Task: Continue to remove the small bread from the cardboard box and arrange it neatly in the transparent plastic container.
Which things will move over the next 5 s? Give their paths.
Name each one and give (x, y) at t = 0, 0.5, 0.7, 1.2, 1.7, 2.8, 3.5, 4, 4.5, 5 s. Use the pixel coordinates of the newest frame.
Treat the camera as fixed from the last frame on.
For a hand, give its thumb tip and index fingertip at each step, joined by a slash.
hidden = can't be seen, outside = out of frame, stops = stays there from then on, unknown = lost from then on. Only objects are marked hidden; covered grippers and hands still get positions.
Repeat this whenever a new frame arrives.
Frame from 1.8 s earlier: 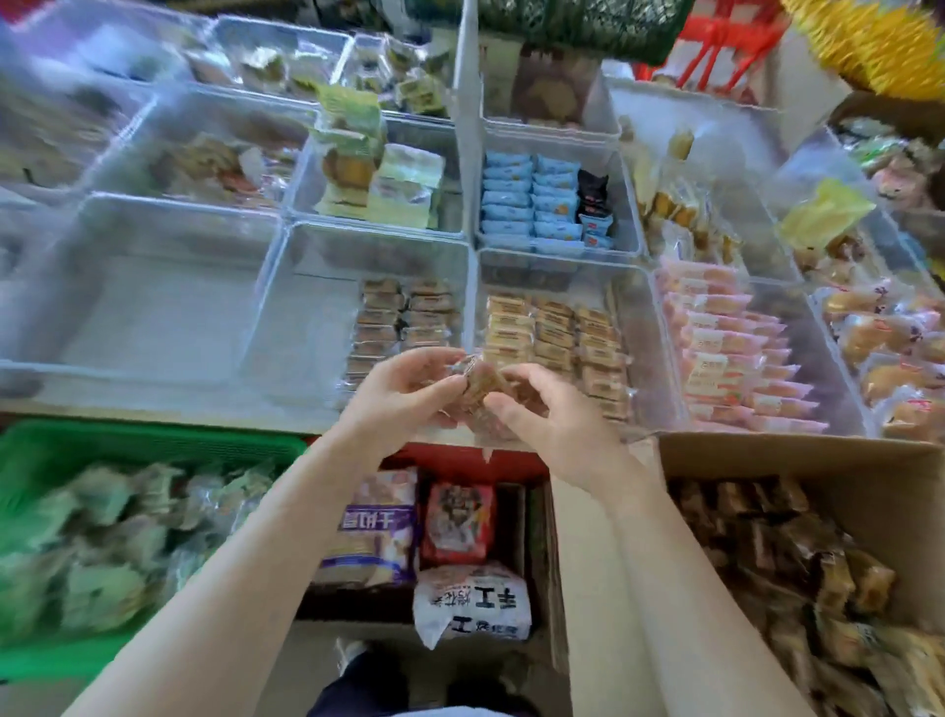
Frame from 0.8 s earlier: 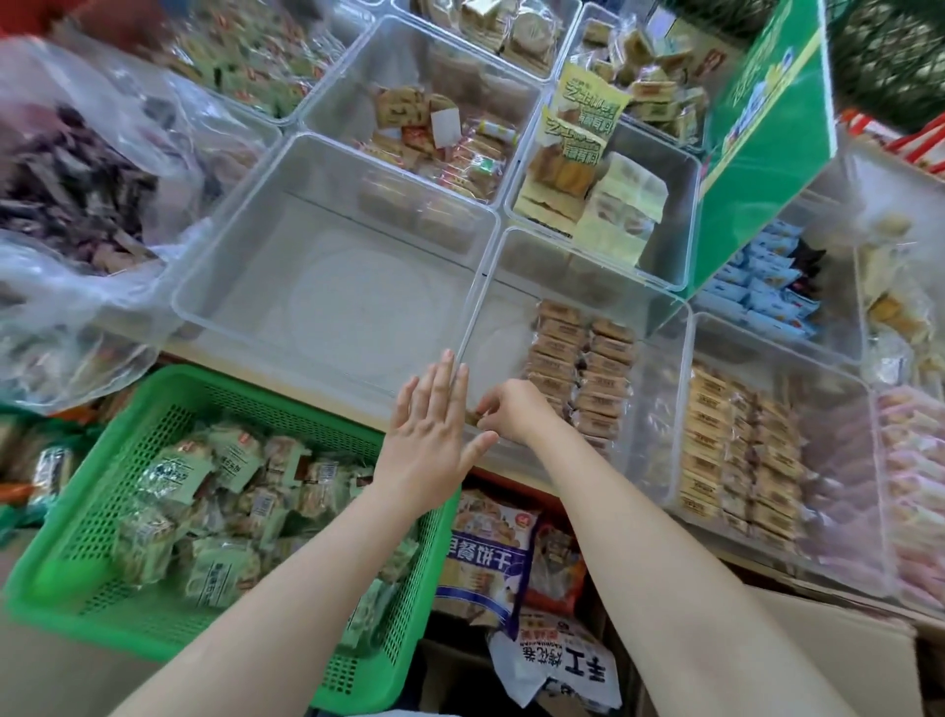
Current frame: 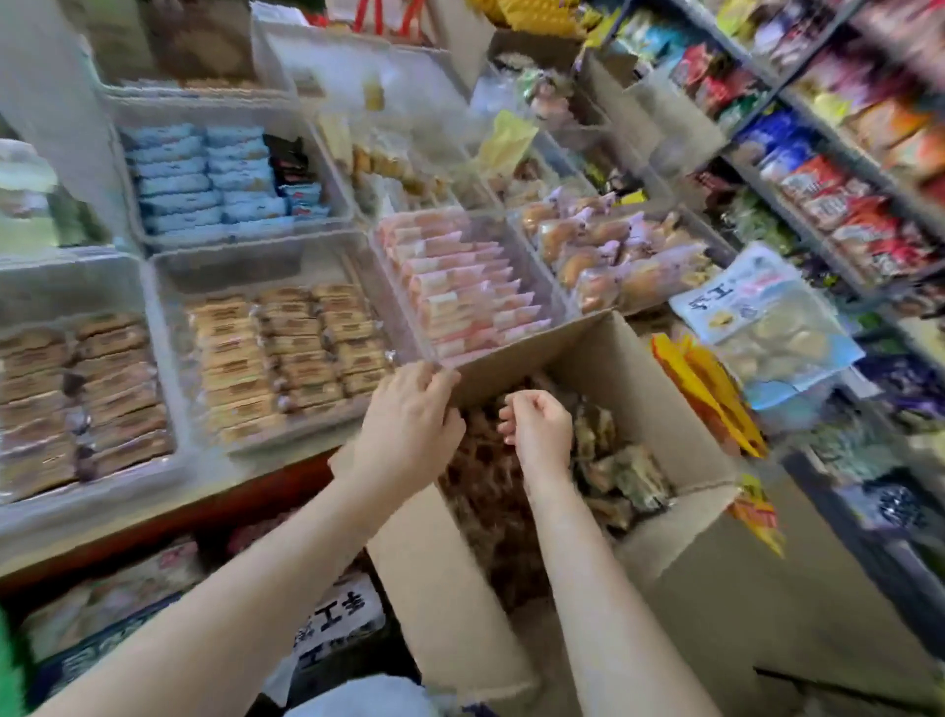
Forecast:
brown wrapped small bread: hidden hidden hidden (503, 383) (102, 441) outside outside stops
brown wrapped small bread: hidden hidden hidden hidden hidden hidden hidden hidden (545, 376) (187, 405)
open cardboard box: (539, 495) (540, 484) (542, 486) (530, 454) (530, 454) (530, 454) (530, 454) (546, 486) (539, 464) (539, 464)
left hand: (455, 408)/(457, 372) (500, 409)/(492, 332) (498, 410)/(489, 336) (515, 392)/(509, 364) outside outside (458, 406)/(437, 352) (492, 422)/(475, 344) (522, 371)/(490, 347) (139, 342)/(177, 354)
right hand: (522, 402)/(511, 405) (534, 392)/(532, 384) (539, 397)/(536, 384) (528, 358)/(498, 373) (74, 435)/(88, 423) outside (525, 402)/(514, 403) (555, 421)/(557, 390) (546, 366)/(506, 370) (191, 367)/(181, 374)

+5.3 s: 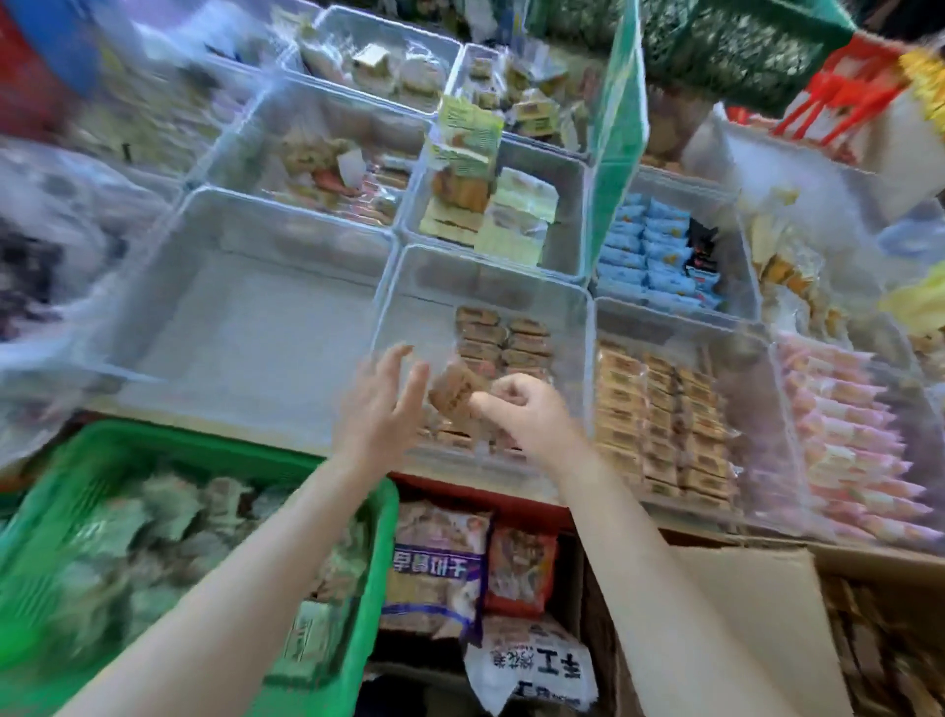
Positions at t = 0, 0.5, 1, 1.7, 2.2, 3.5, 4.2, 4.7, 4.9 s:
brown wrapped small bread: (458, 393) (409, 379) (398, 390) hidden hidden (409, 392) stops
golden wrapped small bread: hidden hidden hidden hidden hidden (690, 459) (650, 406) (634, 335) (610, 345)
open cardboard box: (827, 636) (827, 636) (827, 636) (827, 636) (840, 712) (867, 666) stops
left hand: (421, 366)/(403, 352) (416, 424)/(346, 346) (414, 423)/(344, 346) (920, 603)/(931, 589) (875, 627)/(932, 545) (691, 447)/(674, 438) (603, 398)/(580, 366) (599, 396)/(587, 354) (598, 397)/(587, 354)
right hand: (468, 394)/(484, 395) (421, 390)/(426, 378) (417, 391)/(407, 381) outside (895, 686)/(935, 659) (729, 435)/(694, 429) (664, 417)/(675, 404) (645, 349)/(643, 327) (629, 346)/(620, 335)

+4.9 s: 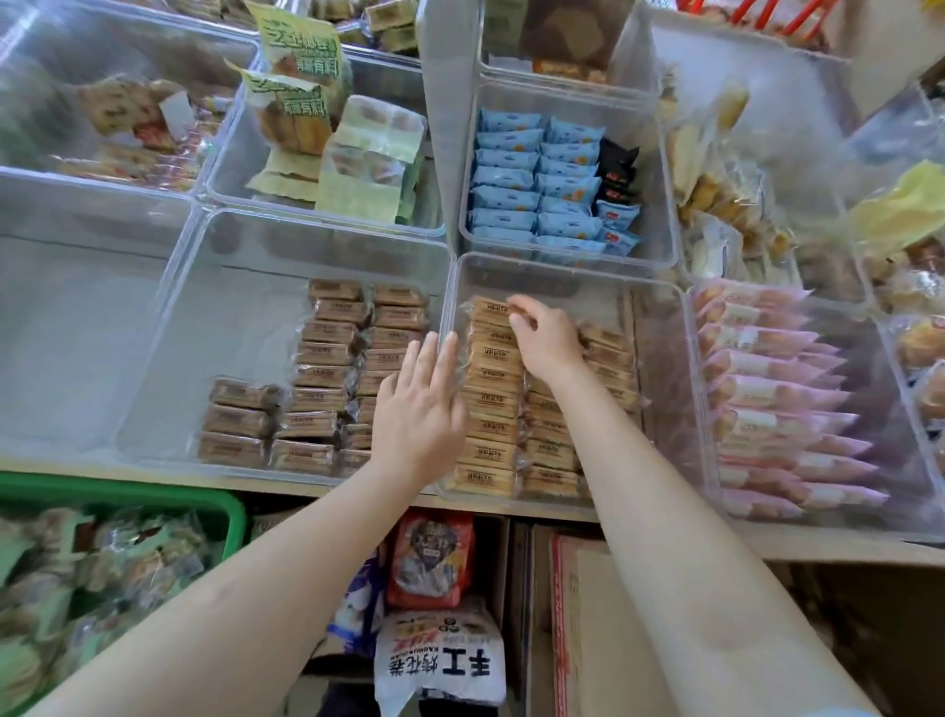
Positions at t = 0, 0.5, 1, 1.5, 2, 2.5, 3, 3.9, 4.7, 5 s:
golden wrapped small bread: hidden hidden hidden hidden (819, 633) (836, 609) (648, 439) (507, 294) (493, 294) (498, 293)
open cardboard box: (797, 636) (797, 636) (797, 636) (725, 685) (733, 693) (774, 655) stops
left hand: (457, 383)/(445, 331) (456, 386)/(445, 332) (702, 503)/(691, 457) (802, 652)/(839, 544) (827, 660)/(853, 554) (792, 551)/(794, 532) (472, 419)/(460, 403) (469, 361)/(456, 311) (468, 358)/(453, 309) (493, 388)/(480, 342)
right hand: (511, 313)/(506, 298) (497, 327)/(516, 296) (830, 564)/(804, 541) (807, 649)/(839, 658) (826, 630)/(796, 628) (943, 634)/(875, 577) (664, 431)/(637, 430) (516, 278)/(523, 282) (490, 291)/(513, 305) (606, 348)/(589, 354)

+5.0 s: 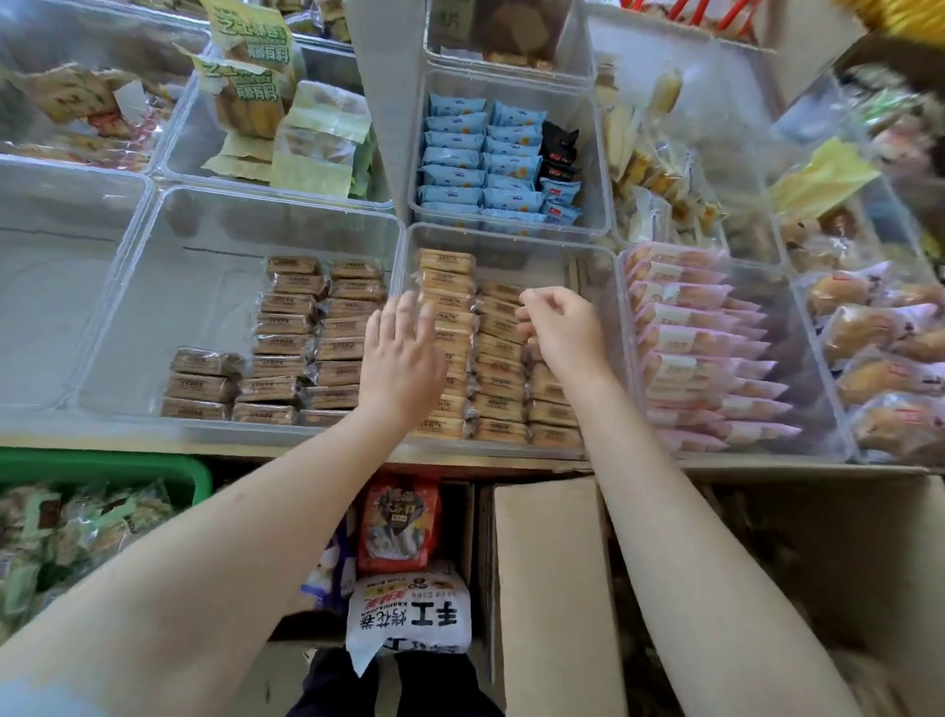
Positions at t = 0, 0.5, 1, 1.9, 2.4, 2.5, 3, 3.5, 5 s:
golden wrapped small bread: hidden hidden hidden (651, 473) (523, 414) (500, 423) (510, 432) stops
open cardboard box: (738, 599) (704, 624) (733, 643) (750, 642) (750, 642) (750, 642) (750, 642) (723, 653) (763, 677)
left hand: (442, 343)/(430, 303) (600, 502)/(647, 462) (587, 507)/(652, 473) (613, 474)/(624, 428) (460, 482)/(461, 421) (460, 473)/(461, 419) (453, 454)/(461, 427) (773, 544)/(804, 477) (480, 429)/(470, 433)
right hand: (539, 297)/(526, 306) (724, 568)/(702, 566) (553, 507)/(546, 503) (660, 474)/(651, 450) (557, 420)/(525, 398) (530, 430)/(506, 415) (542, 400)/(532, 402) (830, 579)/(822, 561) (584, 382)/(583, 349)

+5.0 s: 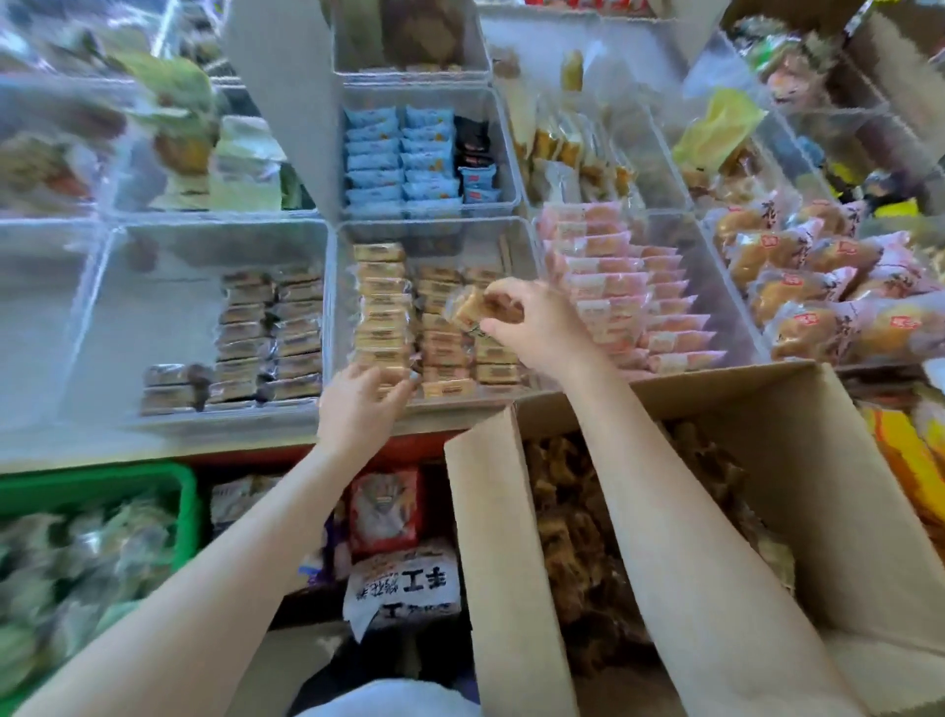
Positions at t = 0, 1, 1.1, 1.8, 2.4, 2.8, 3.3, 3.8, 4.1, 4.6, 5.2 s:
golden wrapped small bread: (474, 308) (445, 369) stops
golden wrapped small bread: hidden hidden hidden (684, 481) (567, 347) (457, 328) (441, 348) stops
golden wrapped small bread: hidden hidden hidden hidden hidden hidden hidden hidden hidden (661, 453) (493, 299)
open cardboard box: (664, 532) (664, 532) (664, 532) (682, 549) (672, 535) (672, 535) (672, 535) (657, 539) (658, 534) (669, 537) (669, 537)
left hand: (408, 384)/(403, 391) (557, 372)/(569, 368) (635, 400)/(646, 374) (670, 456)/(679, 444) (492, 336)/(512, 340) (422, 414)/(419, 377) (421, 406)/(414, 383) (638, 409)/(620, 373) (635, 424)/(620, 367) (646, 430)/(633, 403) (412, 387)/(413, 382)
right hand: (480, 323)/(478, 297) (643, 384)/(624, 377) (683, 437)/(671, 430) (724, 482)/(692, 476) (596, 343)/(592, 334) (457, 341)/(457, 317) (453, 330)/(450, 316) (702, 499)/(699, 501) (671, 570)/(675, 564) (623, 459)/(656, 429) (506, 309)/(509, 290)

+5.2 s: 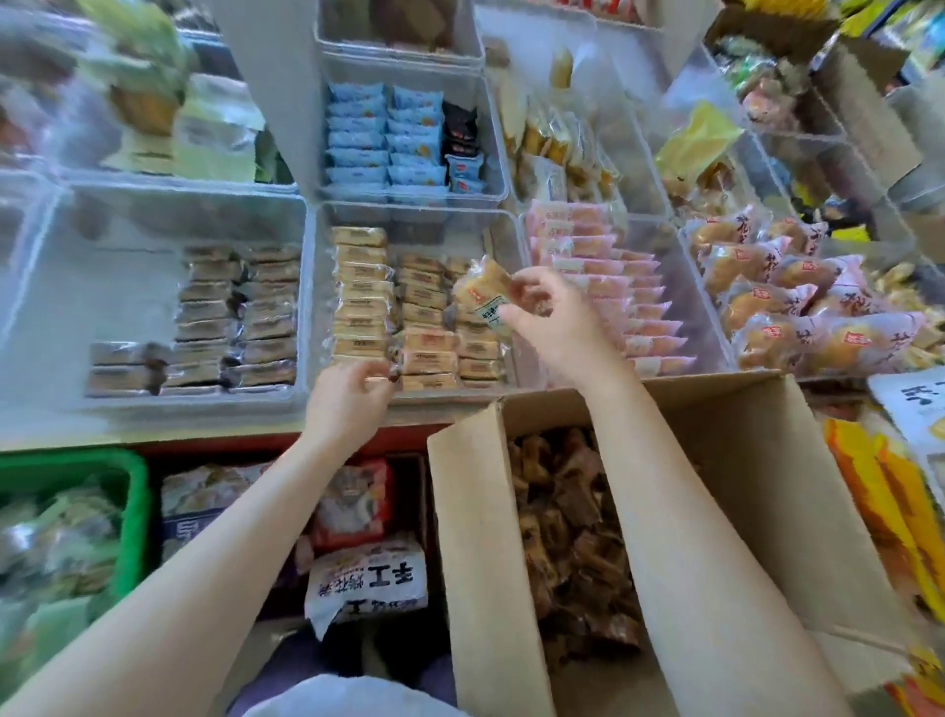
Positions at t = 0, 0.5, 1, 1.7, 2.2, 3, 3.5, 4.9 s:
golden wrapped small bread: (483, 293) (420, 323) stops
golden wrapped small bread: hidden hidden hidden hidden hidden (619, 393) (471, 281) (465, 316)
open cardboard box: (642, 540) (642, 540) (642, 540) (642, 534) (649, 551) (646, 537) (646, 537) (620, 542)
left hand: (392, 379)/(392, 373) (399, 394)/(397, 388) (590, 378)/(596, 350) (635, 452)/(655, 385) (617, 436)/(637, 383) (615, 366)/(600, 392) (407, 393)/(397, 392) (615, 447)/(620, 379)
right hand: (497, 304)/(500, 284) (422, 316)/(421, 316) (661, 375)/(651, 373) (658, 488)/(674, 495) (619, 456)/(645, 456) (668, 380)/(603, 398) (480, 296)/(483, 275) (715, 521)/(716, 513)

